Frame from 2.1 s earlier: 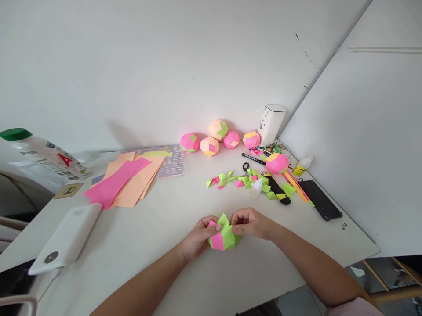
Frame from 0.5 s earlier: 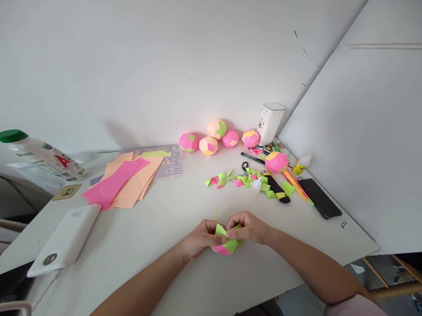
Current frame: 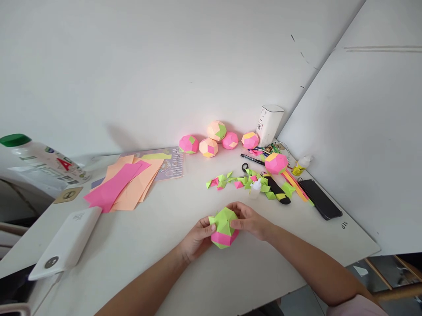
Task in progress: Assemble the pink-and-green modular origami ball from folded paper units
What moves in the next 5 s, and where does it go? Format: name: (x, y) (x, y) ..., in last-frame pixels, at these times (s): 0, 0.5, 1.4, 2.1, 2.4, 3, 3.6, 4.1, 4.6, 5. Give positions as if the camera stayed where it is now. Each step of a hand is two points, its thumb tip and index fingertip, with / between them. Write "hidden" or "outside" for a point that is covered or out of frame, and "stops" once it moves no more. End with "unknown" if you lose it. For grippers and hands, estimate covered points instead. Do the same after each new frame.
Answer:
pink-and-green partly built origami ball: (224, 228) (228, 232) (228, 235) (227, 236) (227, 236) (227, 238) (224, 242) (224, 243) (226, 231) (226, 210)
left hand: (218, 225)/(223, 226) (222, 229)/(222, 228) (226, 238)/(226, 237) (226, 241)/(224, 242) (227, 241)/(224, 244) (227, 240)/(224, 245) (224, 233)/(222, 238) (226, 237)/(219, 244) (206, 203)/(220, 208) (206, 203)/(230, 205)
right hand: (230, 224)/(226, 210) (232, 239)/(224, 216) (231, 244)/(223, 222) (229, 243)/(223, 224) (229, 243)/(222, 224) (228, 230)/(223, 221) (228, 225)/(234, 228) (226, 231)/(231, 233) (234, 214)/(237, 222) (241, 201)/(238, 208)

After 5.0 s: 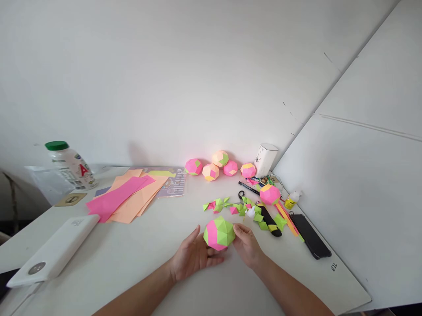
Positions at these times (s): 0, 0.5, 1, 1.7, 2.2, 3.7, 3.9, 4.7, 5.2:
pink-and-green partly built origami ball: (219, 233) (213, 239) (214, 241) (215, 263) (211, 267) (210, 272) stops
left hand: (202, 223)/(224, 229) (205, 226)/(214, 224) (206, 229)/(213, 223) (214, 249)/(212, 258) (214, 251)/(211, 259) (216, 257)/(214, 266) (216, 257)/(213, 266) (216, 257)/(215, 265) (216, 258)/(210, 268)
right hand: (234, 225)/(230, 232) (227, 234)/(219, 236) (225, 245)/(227, 250) (224, 247)/(224, 247) (224, 256)/(220, 252) (221, 259)/(224, 260) (221, 258)/(225, 260) (222, 258)/(226, 262) (236, 234)/(244, 243)

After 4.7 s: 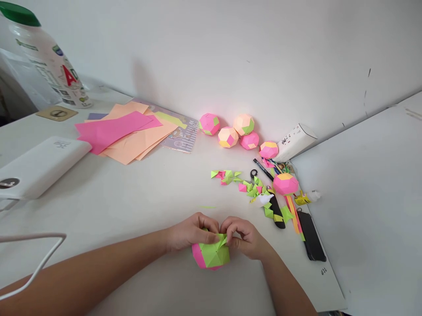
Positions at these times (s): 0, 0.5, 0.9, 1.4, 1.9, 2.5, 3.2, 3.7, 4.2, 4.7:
pink-and-green partly built origami ball: (211, 251) (213, 251) (213, 251) (211, 251) (212, 252) (211, 254) (211, 260) stops
clear glue bottle with white nozzle: (262, 199) (262, 199) (262, 203) (247, 220) (252, 218) (246, 220) (249, 225) stops
left hand: (221, 239)/(218, 245) (221, 239)/(211, 245) (220, 238)/(211, 244) (222, 239)/(211, 243) (221, 240)/(212, 244) (220, 244)/(212, 248) (219, 248)/(213, 252) stops
right hand: (227, 240)/(229, 245) (245, 219)/(250, 230) (255, 204)/(261, 201) (244, 227)/(249, 211) (257, 223)/(251, 210) (255, 210)/(244, 215) (252, 217)/(247, 220) (250, 220)/(249, 224) stops

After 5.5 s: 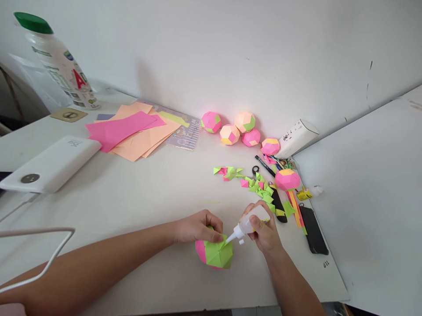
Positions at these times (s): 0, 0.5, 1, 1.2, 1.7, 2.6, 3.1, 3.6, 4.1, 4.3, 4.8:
pink-and-green partly built origami ball: (214, 251) (215, 250) (215, 251) (215, 253) (215, 250) (215, 244) (217, 240) (217, 238) (217, 240) (218, 240) (226, 227)
clear glue bottle with white nozzle: (252, 221) (250, 218) (246, 219) (243, 220) (258, 198) (253, 199) stops
left hand: (221, 241)/(216, 244) (222, 240)/(217, 243) (222, 240)/(216, 245) (222, 242)/(216, 245) (223, 240)/(216, 244) (222, 234)/(215, 239) (223, 230)/(215, 236) (224, 228)/(213, 233) (223, 229)/(212, 234) (225, 230)/(213, 234) (220, 202)/(228, 208)
right hand: (251, 214)/(252, 217) (250, 208)/(249, 216) (247, 205)/(245, 217) (245, 205)/(241, 221) (265, 201)/(259, 198) (244, 201)/(252, 195) (256, 215)/(254, 212) (229, 227)/(232, 236) (227, 228)/(231, 237) (225, 229)/(229, 234) (241, 214)/(239, 223)

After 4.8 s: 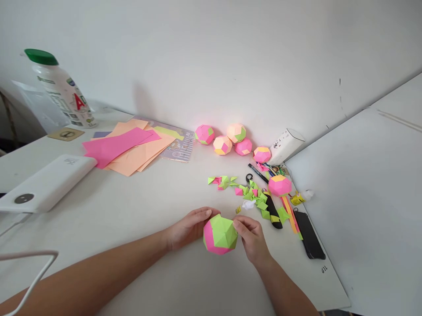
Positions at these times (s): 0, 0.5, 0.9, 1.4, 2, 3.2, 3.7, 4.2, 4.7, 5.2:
pink-and-green partly built origami ball: (220, 235) (224, 224) (224, 222) (227, 215) (221, 217) (216, 217) (212, 215) (215, 218) (213, 213) (214, 212)
left hand: (213, 210)/(221, 216) (216, 221)/(219, 219) (213, 218)/(215, 216) (211, 205)/(226, 210) (210, 201)/(227, 207) (215, 222)/(224, 207) (216, 222)/(213, 194) (220, 234)/(215, 197) (217, 224)/(209, 194) (217, 225)/(209, 194)
right hand: (234, 221)/(233, 231) (239, 218)/(234, 224) (243, 213)/(232, 221) (240, 220)/(231, 210) (234, 215)/(228, 210) (218, 233)/(217, 226) (222, 231)/(217, 218) (229, 227)/(223, 226) (227, 224)/(223, 223) (226, 221)/(223, 222)

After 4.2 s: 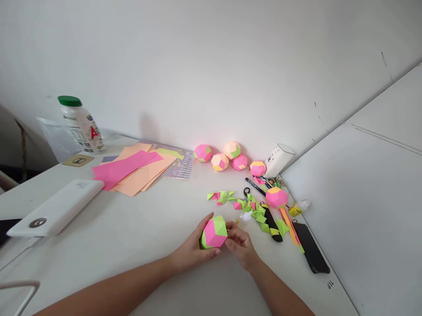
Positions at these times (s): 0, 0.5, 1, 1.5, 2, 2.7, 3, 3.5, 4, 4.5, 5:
pink-and-green partly built origami ball: (214, 233) (212, 228) (213, 227) (214, 225) (217, 229) (219, 258) (219, 256) (217, 253) (217, 253) (216, 254) (219, 257)
pink folded paper unit: (237, 205) (237, 205) (237, 205) (237, 205) (237, 205) (237, 205) (237, 205) (237, 205) (238, 205) (230, 222) (228, 235)
left hand: (219, 249)/(213, 212) (217, 239)/(208, 209) (216, 240)/(208, 209) (216, 240)/(209, 209) (217, 242)/(211, 214) (217, 259)/(212, 255) (217, 261)/(212, 262) (216, 255)/(213, 258) (217, 254)/(214, 257) (216, 256)/(210, 257) (216, 258)/(207, 261)
right hand: (227, 241)/(222, 240) (225, 238)/(222, 238) (225, 235)/(222, 237) (227, 232)/(224, 235) (229, 230)/(227, 234) (222, 246)/(225, 250) (225, 236)/(225, 247) (234, 220)/(234, 215) (234, 203)/(238, 198) (232, 221)/(232, 217) (234, 231)/(231, 229)

